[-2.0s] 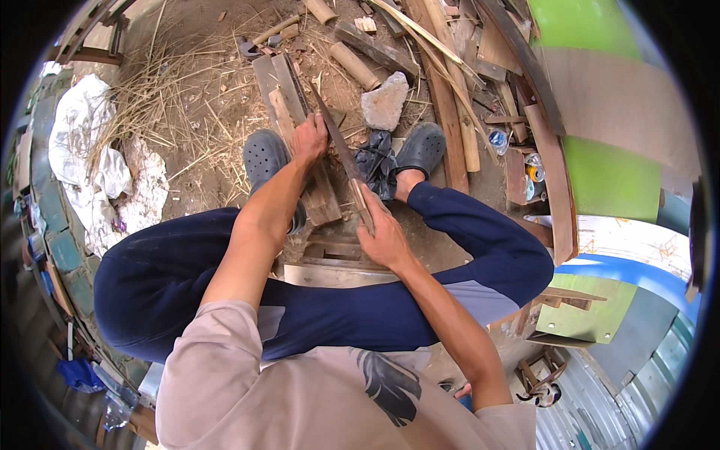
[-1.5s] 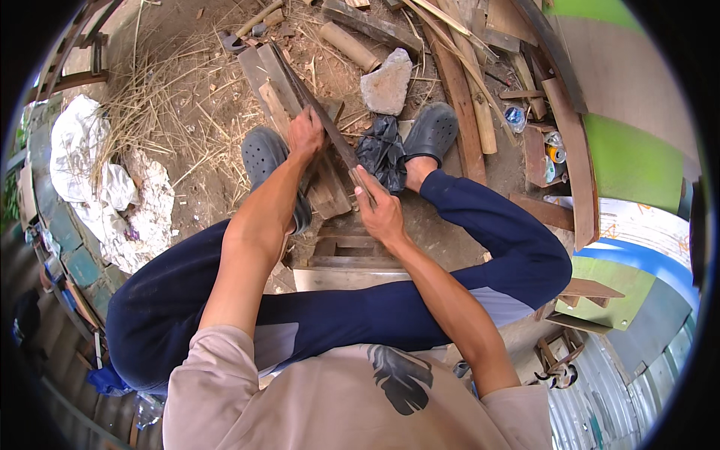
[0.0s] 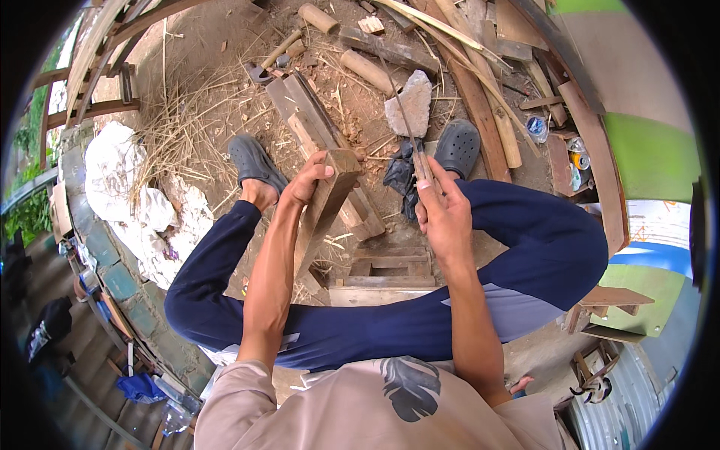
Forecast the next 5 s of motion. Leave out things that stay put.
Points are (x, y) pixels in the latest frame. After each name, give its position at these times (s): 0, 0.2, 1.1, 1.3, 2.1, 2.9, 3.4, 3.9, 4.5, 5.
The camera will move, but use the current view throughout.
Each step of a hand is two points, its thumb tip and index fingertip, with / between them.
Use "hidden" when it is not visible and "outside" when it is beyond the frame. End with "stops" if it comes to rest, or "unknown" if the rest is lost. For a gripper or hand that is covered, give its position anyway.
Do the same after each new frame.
hand saw with wooden handle: (413, 141) (403, 139) (393, 148) (390, 145) (393, 151) (392, 147) (371, 151) stops
thick brown wooden beam: (325, 205) (323, 205) (319, 186) (330, 178) (348, 167) (347, 164) (356, 166) stops
left hand: (332, 172)/(357, 157) (310, 181)/(350, 160) (294, 143)/(351, 133) (310, 122)/(359, 130) (354, 116)/(348, 113) (357, 127)/(337, 123) (361, 126)/(353, 119) (359, 128)/(356, 123) stops
right hand: (419, 180)/(425, 161) (410, 184)/(417, 165) (390, 189)/(401, 161) (390, 187)/(400, 158) (411, 195)/(415, 172) (399, 170)/(402, 151) (392, 199)/(396, 179) (394, 207)/(399, 186) (397, 208)/(401, 188) (393, 201)/(396, 181)

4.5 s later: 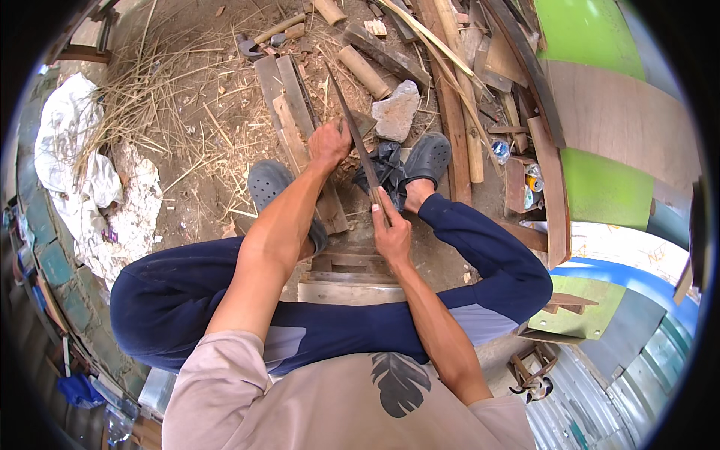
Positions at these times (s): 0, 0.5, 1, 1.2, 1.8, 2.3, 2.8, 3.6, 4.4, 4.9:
hand saw with wooden handle: (360, 144) (359, 143) (361, 155) (362, 157) (360, 153) (363, 163) (353, 134) (347, 123) (345, 120) (352, 140)
thick brown wooden beam: (334, 165) (331, 164) (329, 166) (329, 166) (329, 168) (327, 170) (327, 169) (324, 174) stops
left hand: (347, 120)/(340, 126) (344, 117)/(338, 121) (342, 117)/(337, 123) (341, 116)/(337, 122) (342, 118)/(336, 125) (340, 116)/(336, 123) (344, 118)/(337, 121) (338, 113)/(337, 127) stops
right hand: (376, 205)/(381, 187) (374, 198)/(378, 179) (375, 209)/(379, 190) (376, 214)/(380, 194) (375, 209)/(380, 191) (377, 219)/(382, 201) (363, 186)/(369, 169) (353, 172)/(359, 160) (358, 170)/(365, 155) (365, 192)/(371, 175)

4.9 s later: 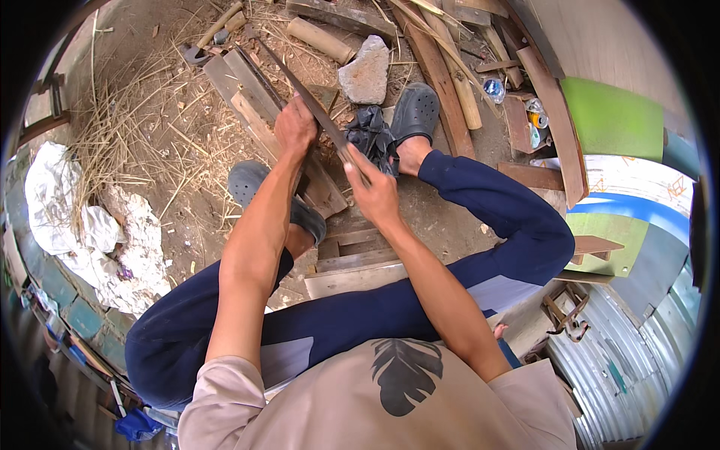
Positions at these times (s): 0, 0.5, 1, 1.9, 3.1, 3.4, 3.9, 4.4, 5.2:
hand saw with wooden handle: (322, 118) (336, 130) (378, 173) (374, 184) (353, 190) (351, 181) (336, 146) (316, 94) (316, 92)
thick brown wooden beam: (304, 159) (307, 153) (310, 142) (316, 141) (313, 155) (312, 155) (309, 154) (309, 160) (309, 162)
left hand: (299, 93)/(304, 108) (307, 93)/(302, 98) (326, 104)/(294, 94) (317, 93)/(308, 94) (316, 94)/(313, 106) (315, 90)/(311, 105) (308, 91)/(308, 106) (317, 97)/(316, 110) (318, 103)/(311, 109)
right hand: (350, 171)/(353, 149) (352, 170)/(356, 145) (397, 230)/(408, 184) (386, 243)/(402, 195) (362, 246)/(368, 205) (361, 238)/(369, 196) (348, 206)/(351, 164) (336, 149)/(335, 106) (333, 151)/(335, 106)

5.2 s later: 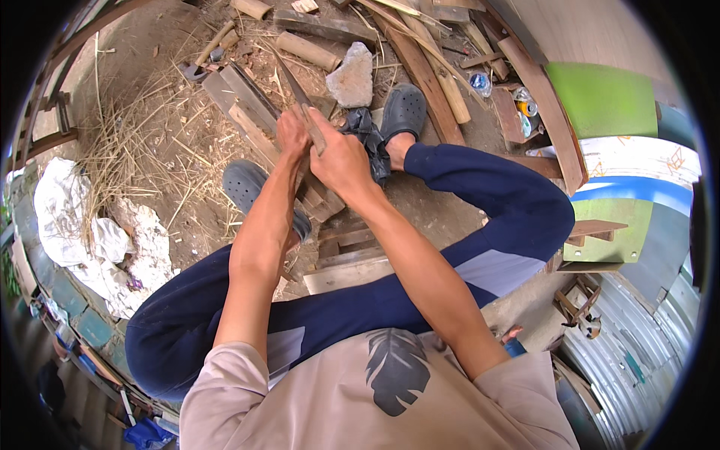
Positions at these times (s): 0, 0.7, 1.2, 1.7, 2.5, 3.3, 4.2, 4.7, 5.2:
hand saw with wooden handle: (299, 98) (303, 101) (306, 108) (336, 169) (303, 109) (344, 177) (346, 176) (357, 184) (339, 168)
left hand: (306, 110)/(302, 117) (306, 109)/(307, 121) (303, 111)/(303, 123) (294, 105)/(295, 119) (293, 106)/(300, 122) (290, 108)/(294, 129) (291, 115)/(293, 133) (286, 115)/(289, 132) (283, 114)/(291, 133)
right hand: (320, 151)/(318, 110) (326, 151)/(321, 111) (330, 170)/(326, 129) (361, 230)/(356, 183) (328, 159)/(323, 119) (376, 243)/(372, 194) (379, 253)/(374, 205) (377, 255)/(379, 209) (368, 235)/(362, 186)

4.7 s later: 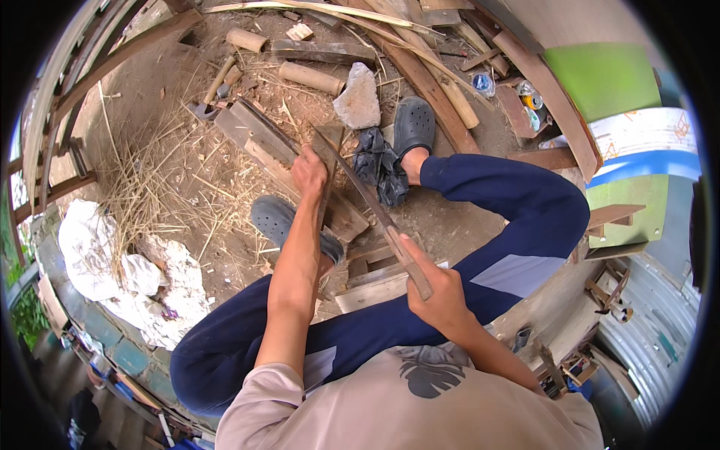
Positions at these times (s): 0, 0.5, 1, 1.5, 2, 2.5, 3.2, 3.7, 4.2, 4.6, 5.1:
hand saw with wooden handle: (376, 208) (359, 194) (329, 156) (304, 130) (303, 132) (345, 178) (332, 149) (325, 141) (311, 136) (335, 158) (416, 239)
thick brown wooden beam: (325, 188) (325, 187) (330, 191) (326, 199) (323, 208) (327, 188) (333, 189) (338, 194) (337, 198) (337, 196) (324, 189)
left hand: (305, 143)/(310, 159) (301, 143)/(312, 160) (307, 146)/(318, 162) (308, 148)/(317, 163) (307, 156)/(318, 166) (304, 148)/(312, 161) (307, 150)/(317, 163) (318, 152)/(325, 165) (321, 154)/(327, 166) (317, 156)/(321, 167) (295, 148)/(303, 160)
right hand: (402, 273)/(398, 230) (392, 254)/(381, 209) (361, 206)/(348, 165) (337, 177)/(325, 138) (334, 180)/(323, 143) (381, 235)/(366, 193) (356, 176)/(343, 140) (355, 176)/(340, 140) (339, 176)/(330, 141) (366, 198)/(350, 164) (452, 301)/(450, 254)

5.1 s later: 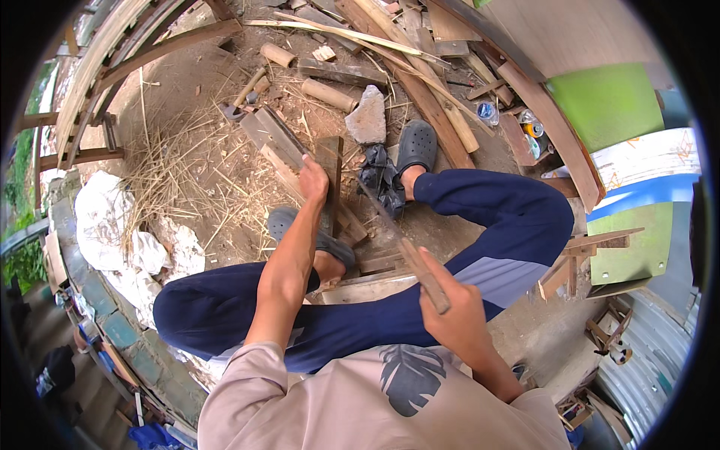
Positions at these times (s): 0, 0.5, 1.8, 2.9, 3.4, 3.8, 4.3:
hand saw with wooden handle: (395, 231) (445, 152) (389, 166) (362, 203) (323, 153) (311, 144) (303, 128)
thick brown wooden beam: (328, 196) (326, 195) (325, 178) (333, 173) (336, 174) (329, 182) (324, 188)
left hand: (306, 154)/(313, 168) (365, 180)/(336, 152) (311, 136)/(311, 146) (323, 130)/(332, 152) (319, 136)/(331, 155) (310, 133)/(321, 151) (308, 138)/(320, 156)
right hand: (426, 296)/(425, 246) (468, 225)/(474, 191) (431, 227)/(433, 193) (384, 249)/(378, 214) (344, 185)/(332, 154) (335, 181)/(325, 147) (327, 160)/(315, 134)

